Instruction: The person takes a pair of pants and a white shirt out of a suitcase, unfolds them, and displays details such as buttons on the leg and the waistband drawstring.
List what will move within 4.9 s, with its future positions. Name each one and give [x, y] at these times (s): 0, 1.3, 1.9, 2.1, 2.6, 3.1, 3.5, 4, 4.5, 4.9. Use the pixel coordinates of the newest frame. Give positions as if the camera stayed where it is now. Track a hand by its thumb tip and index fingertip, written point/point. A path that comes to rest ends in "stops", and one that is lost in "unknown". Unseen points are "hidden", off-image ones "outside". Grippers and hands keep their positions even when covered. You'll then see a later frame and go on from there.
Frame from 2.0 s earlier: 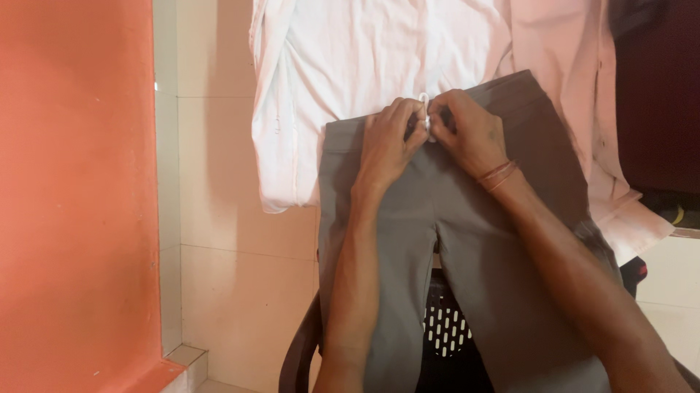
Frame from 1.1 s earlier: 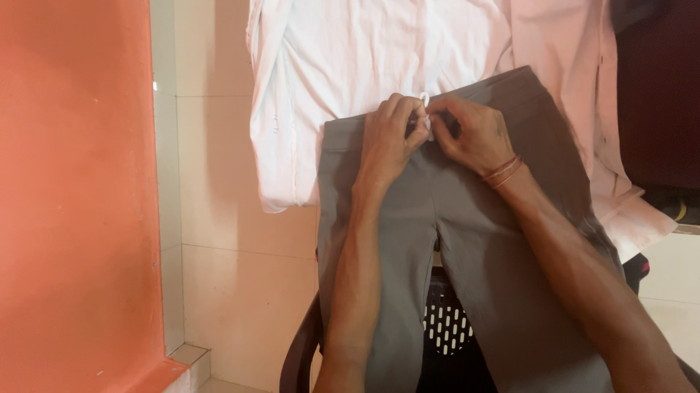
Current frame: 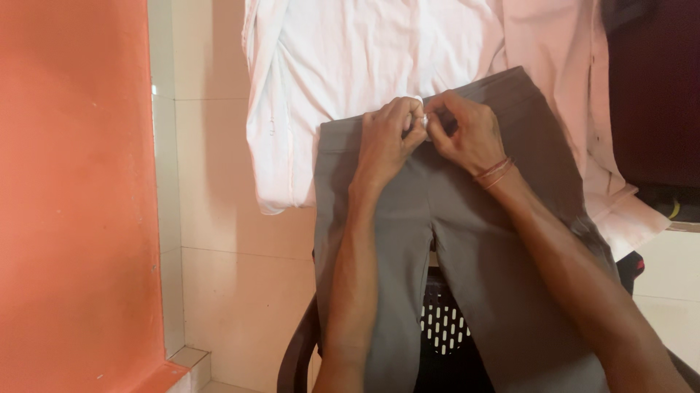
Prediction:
left hand: [425, 124]/[418, 117] [427, 121]/[421, 116] [426, 128]/[423, 120] [428, 128]/[422, 119] [423, 119]/[417, 113] [418, 125]/[414, 119] [416, 124]/[411, 122] [415, 116]/[409, 115] [411, 116]/[400, 114] [392, 111]/[381, 110]

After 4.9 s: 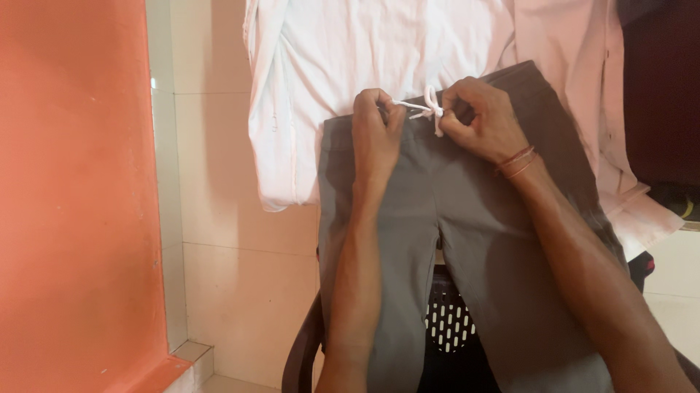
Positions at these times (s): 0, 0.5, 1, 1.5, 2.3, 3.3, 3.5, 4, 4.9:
left hand: [397, 104]/[386, 102] [385, 101]/[370, 96] [376, 102]/[367, 90] [434, 114]/[420, 115] [419, 106]/[420, 102] [413, 111]/[422, 100] [415, 114]/[419, 103] [411, 113]/[413, 107] [406, 114]/[406, 108]
right hand: [446, 114]/[451, 105] [445, 115]/[450, 107] [445, 114]/[450, 107] [441, 113]/[448, 105] [432, 127]/[435, 91] [491, 87]/[484, 76] [495, 93]/[486, 94] [432, 152]/[432, 164] [429, 124]/[433, 107]

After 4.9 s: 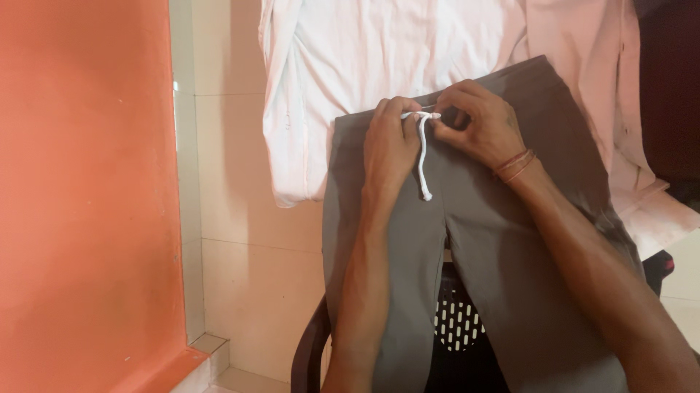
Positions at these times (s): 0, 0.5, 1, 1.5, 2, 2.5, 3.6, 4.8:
left hand: [414, 114]/[414, 108] [409, 111]/[408, 104] [392, 103]/[390, 96] [428, 102]/[430, 102] [442, 124]/[436, 117] [442, 117]/[434, 110] [430, 110]/[429, 104] [434, 124]/[432, 119]
right hand: [437, 124]/[442, 107] [438, 125]/[441, 106] [439, 123]/[445, 107] [444, 122]/[447, 109] [471, 80]/[458, 94] [458, 95]/[459, 70] [442, 115]/[444, 107] [443, 113]/[444, 106]

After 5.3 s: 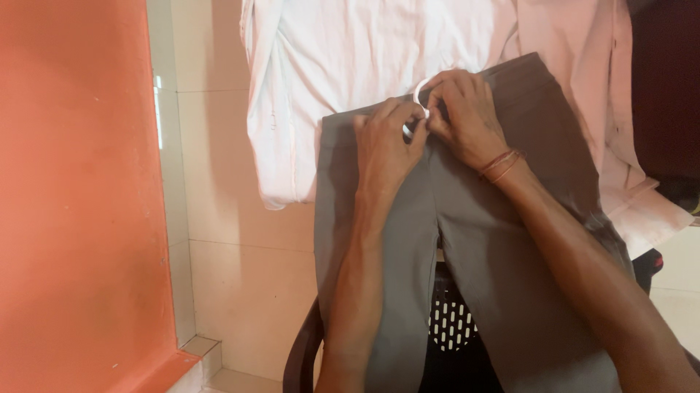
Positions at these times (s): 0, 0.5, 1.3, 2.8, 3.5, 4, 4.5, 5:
left hand: [425, 121]/[421, 115] [425, 114]/[421, 105] [420, 108]/[411, 105] [399, 102]/[391, 96] [364, 95]/[308, 95] [411, 111]/[413, 97] [415, 114]/[419, 93] [399, 99]/[395, 100]
right hand: [431, 114]/[434, 101] [432, 111]/[428, 98] [426, 110]/[425, 98] [449, 78]/[433, 69] [482, 59]/[519, 26] [429, 112]/[430, 97] [427, 109]/[427, 99] [436, 102]/[437, 91]

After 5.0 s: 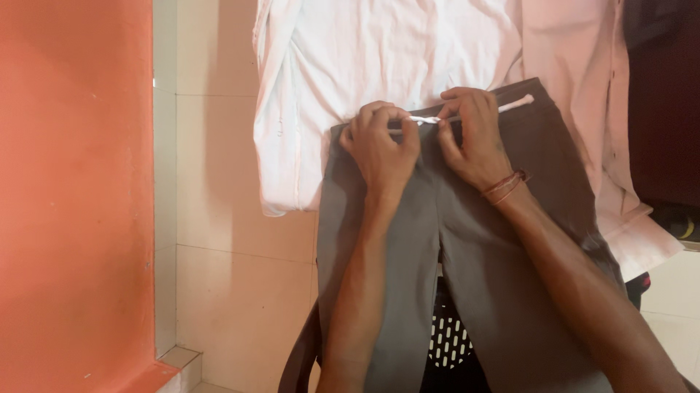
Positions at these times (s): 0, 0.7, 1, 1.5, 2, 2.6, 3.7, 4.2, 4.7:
grey pants with white drawstring: [441, 228] [441, 228] [441, 227] [441, 227] [439, 228] [431, 236] [424, 105] outside outside
left hand: [408, 119]/[404, 120] [418, 115]/[412, 113] [393, 105]/[386, 103] [340, 105]/[353, 95] [335, 111]/[347, 100] [356, 160]/[328, 138] outside outside outside
right hand: [444, 125]/[446, 114] [444, 119]/[448, 107] [465, 115]/[472, 103] [453, 116]/[452, 108] [533, 71]/[520, 76] [485, 135]/[514, 104] outside unknown

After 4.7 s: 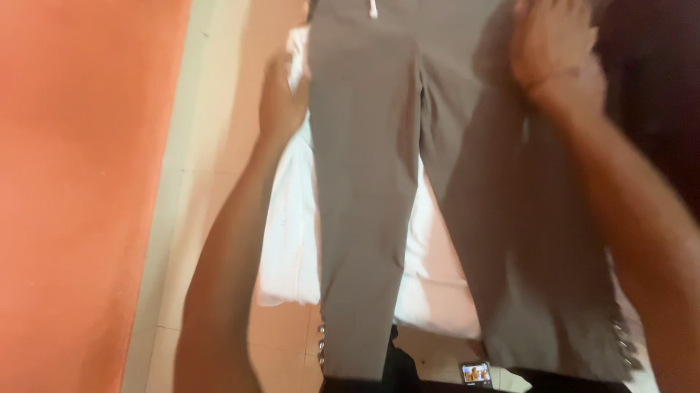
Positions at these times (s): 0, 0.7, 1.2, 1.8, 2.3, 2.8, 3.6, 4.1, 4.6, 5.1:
grey pants with white drawstring: [420, 112] [418, 144] [421, 149] [415, 148] [417, 148] [411, 154] [411, 147] stops
left hand: [307, 76]/[296, 58] [364, 259]/[347, 231] [355, 270]/[348, 252] [355, 308]/[363, 285] [367, 286]/[374, 273] [393, 275]/[379, 277] [442, 339]/[439, 333] [460, 316]/[452, 302] [465, 308]/[460, 291] [473, 315]/[463, 300]

